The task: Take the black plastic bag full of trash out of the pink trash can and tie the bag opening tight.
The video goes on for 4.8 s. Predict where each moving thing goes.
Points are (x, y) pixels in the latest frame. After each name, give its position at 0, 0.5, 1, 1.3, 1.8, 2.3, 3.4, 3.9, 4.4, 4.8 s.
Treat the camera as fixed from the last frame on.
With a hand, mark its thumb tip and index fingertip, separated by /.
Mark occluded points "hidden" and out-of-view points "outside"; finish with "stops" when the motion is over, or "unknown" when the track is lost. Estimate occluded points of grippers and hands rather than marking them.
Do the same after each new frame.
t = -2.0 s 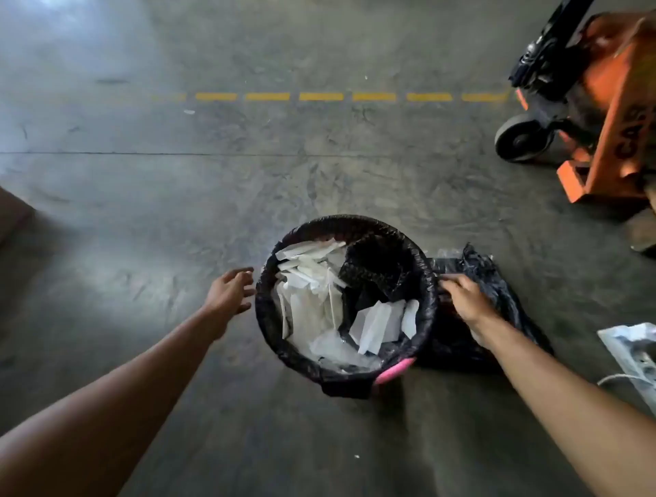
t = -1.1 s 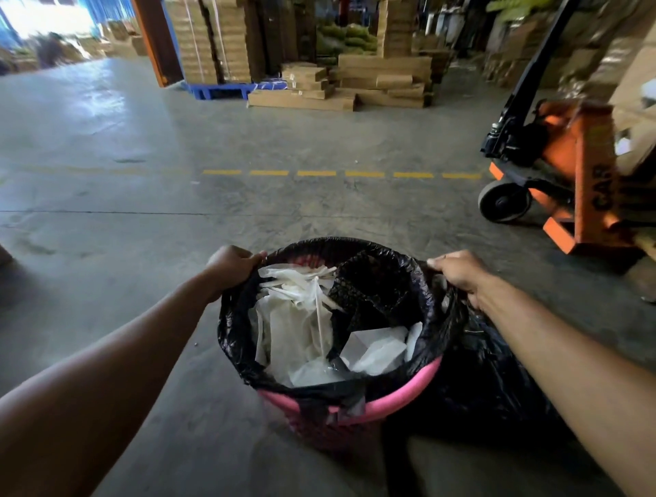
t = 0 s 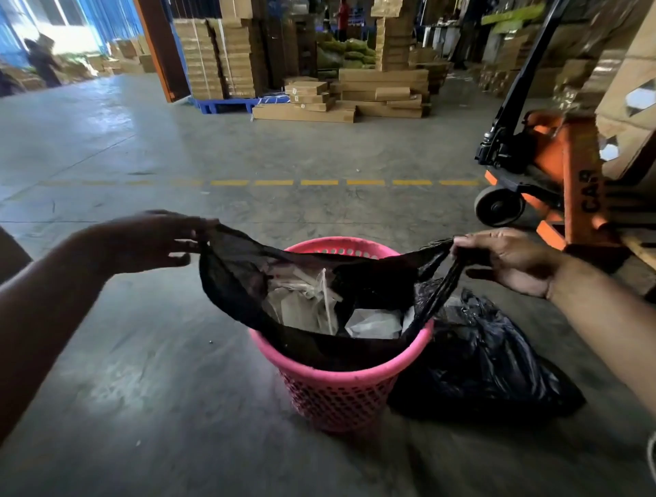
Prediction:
black plastic bag full of trash: (333, 307) (340, 316) (342, 325) (340, 324) (332, 327) (343, 335) (336, 328) (338, 331) stops
left hand: (215, 234)/(223, 237) (360, 280)/(369, 239) (362, 248)/(374, 281) (357, 246)/(377, 276) (371, 252)/(362, 282) (366, 292)/(363, 290) (320, 268)/(326, 284) (345, 280)/(363, 274) (348, 269)/(354, 283) (335, 269)/(347, 280)
right hand: (456, 246)/(451, 255) (377, 246)/(387, 249) (385, 268)/(369, 254) (391, 252)/(387, 251) (363, 325)/(375, 330) (383, 265)/(351, 258) (400, 300)/(401, 297) (381, 263)/(387, 265) (363, 281)/(355, 269) (361, 311)/(363, 306)

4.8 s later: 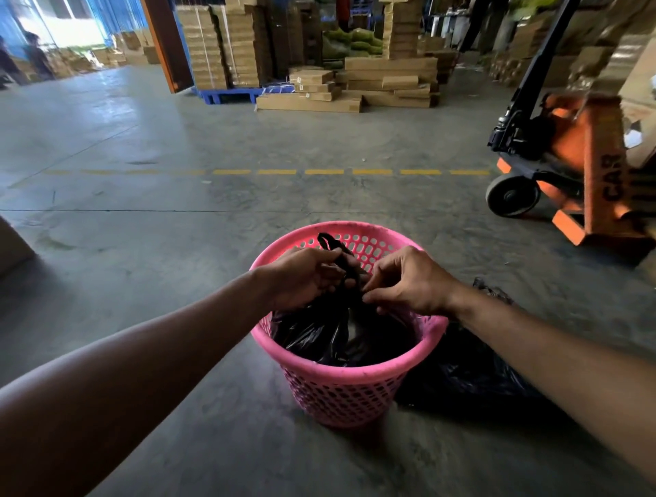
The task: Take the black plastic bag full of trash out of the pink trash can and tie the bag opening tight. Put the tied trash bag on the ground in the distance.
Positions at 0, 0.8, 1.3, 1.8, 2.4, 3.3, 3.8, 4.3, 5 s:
black plastic bag full of trash: (343, 326) (347, 327) (348, 325) (352, 320) (362, 322) (399, 19) outside hidden outside
left hand: (339, 253)/(353, 265) (357, 272)/(361, 276) (350, 267)/(355, 278) (328, 306)/(347, 304) (361, 298)/(360, 280) outside outside outside outside
right hand: (368, 300)/(370, 294) (357, 302)/(361, 292) (370, 272)/(359, 248) (397, 280)/(388, 277) (425, 272)/(432, 259) (438, 143)/(397, 175) (133, 165)/(153, 187) outside outside

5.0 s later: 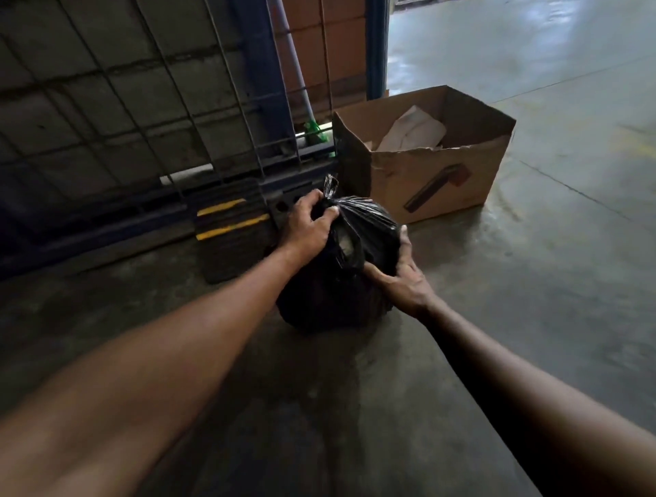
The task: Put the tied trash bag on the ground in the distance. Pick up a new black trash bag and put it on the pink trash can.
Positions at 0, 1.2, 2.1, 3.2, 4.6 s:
black plastic bag full of trash: (338, 266) (278, 299) hidden hidden hidden
left hand: (337, 209)/(333, 210) (448, 363)/(446, 326) unknown
right hand: (358, 261)/(405, 223) (632, 479)/(610, 458) unknown

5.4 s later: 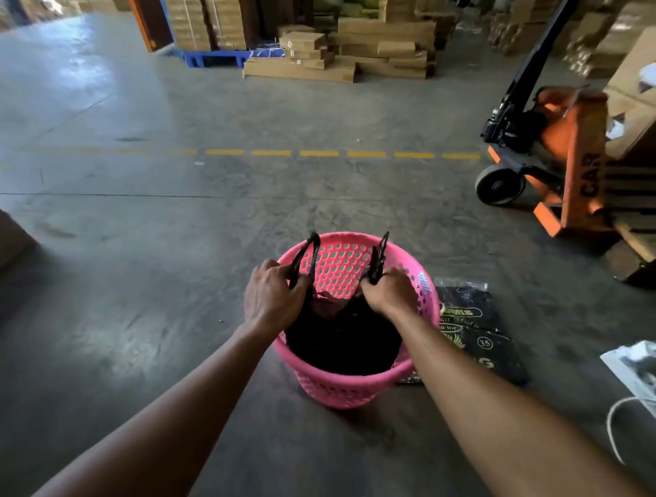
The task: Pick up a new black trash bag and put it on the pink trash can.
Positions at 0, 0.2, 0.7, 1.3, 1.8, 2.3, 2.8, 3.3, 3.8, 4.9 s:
pink perforated trash can: (354, 320) (354, 320) (354, 320) (354, 320) (354, 320) (354, 320) (354, 320) (354, 320) (349, 323) (378, 391)
empty black trash bag: (341, 333) (341, 331) (345, 310) (346, 336) (347, 347) (347, 326) (346, 329) (347, 314) (350, 317) (354, 310)
left hand: (304, 272)/(301, 282) (294, 259)/(291, 261) (235, 276)/(246, 265) (241, 388)/(239, 331) (240, 396)/(243, 336) (247, 292)/(253, 291) (298, 292)/(297, 281) (294, 233)/(282, 248) (293, 274)/(288, 288) (282, 288)/(293, 277)
right hand: (361, 275)/(373, 282) (397, 259)/(408, 248) (496, 268)/(469, 272) (461, 373)/(458, 296) (472, 371)/(466, 308) (438, 252)/(440, 257) (397, 286)/(399, 281) (388, 233)/(398, 240) (384, 247)/(389, 262) (419, 293)/(399, 298)

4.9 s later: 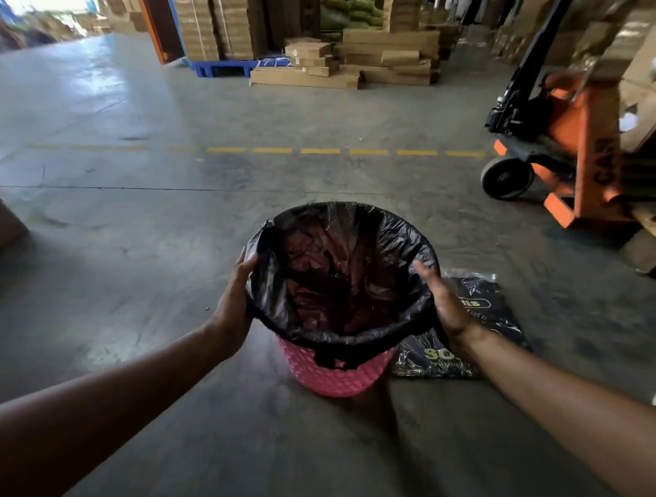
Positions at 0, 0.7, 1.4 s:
pink perforated trash can: (340, 307) (332, 290) (330, 297)
empty black trash bag: (341, 279) (337, 262) (336, 259)
left hand: (260, 250)/(275, 244) (250, 265)/(260, 266) (258, 253)/(266, 252)
right hand: (414, 259)/(393, 270) (409, 250)/(392, 272) (408, 256)/(389, 284)

